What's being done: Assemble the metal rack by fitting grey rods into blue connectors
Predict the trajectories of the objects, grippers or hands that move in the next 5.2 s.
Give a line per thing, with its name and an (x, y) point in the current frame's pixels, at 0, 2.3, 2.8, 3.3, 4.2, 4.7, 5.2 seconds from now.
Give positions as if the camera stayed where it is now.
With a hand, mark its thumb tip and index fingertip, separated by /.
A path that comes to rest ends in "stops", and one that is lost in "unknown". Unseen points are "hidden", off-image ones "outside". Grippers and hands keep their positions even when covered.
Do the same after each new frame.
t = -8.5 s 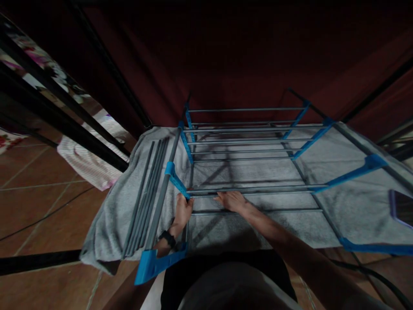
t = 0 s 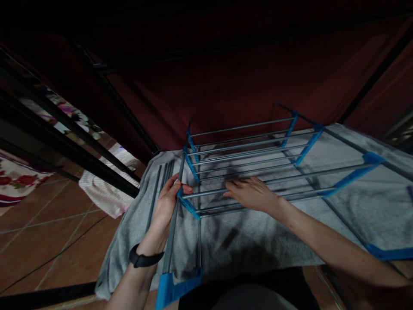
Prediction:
metal rack with blue connectors: (261, 171) (241, 171) (245, 174) (253, 171) stops
right hand: (225, 195)/(230, 191) (385, 165)/(373, 166) (386, 166)/(375, 172) (374, 169)/(385, 162) (230, 191)/(230, 190) (232, 191)/(232, 191) (245, 216)/(231, 211)

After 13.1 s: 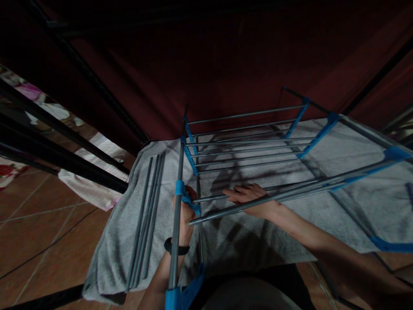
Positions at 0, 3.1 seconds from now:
metal rack with blue connectors: (258, 168) (273, 175)
grey metal rod: (265, 189) (285, 208)
right hand: (230, 200)/(224, 193) (245, 216)/(221, 205)

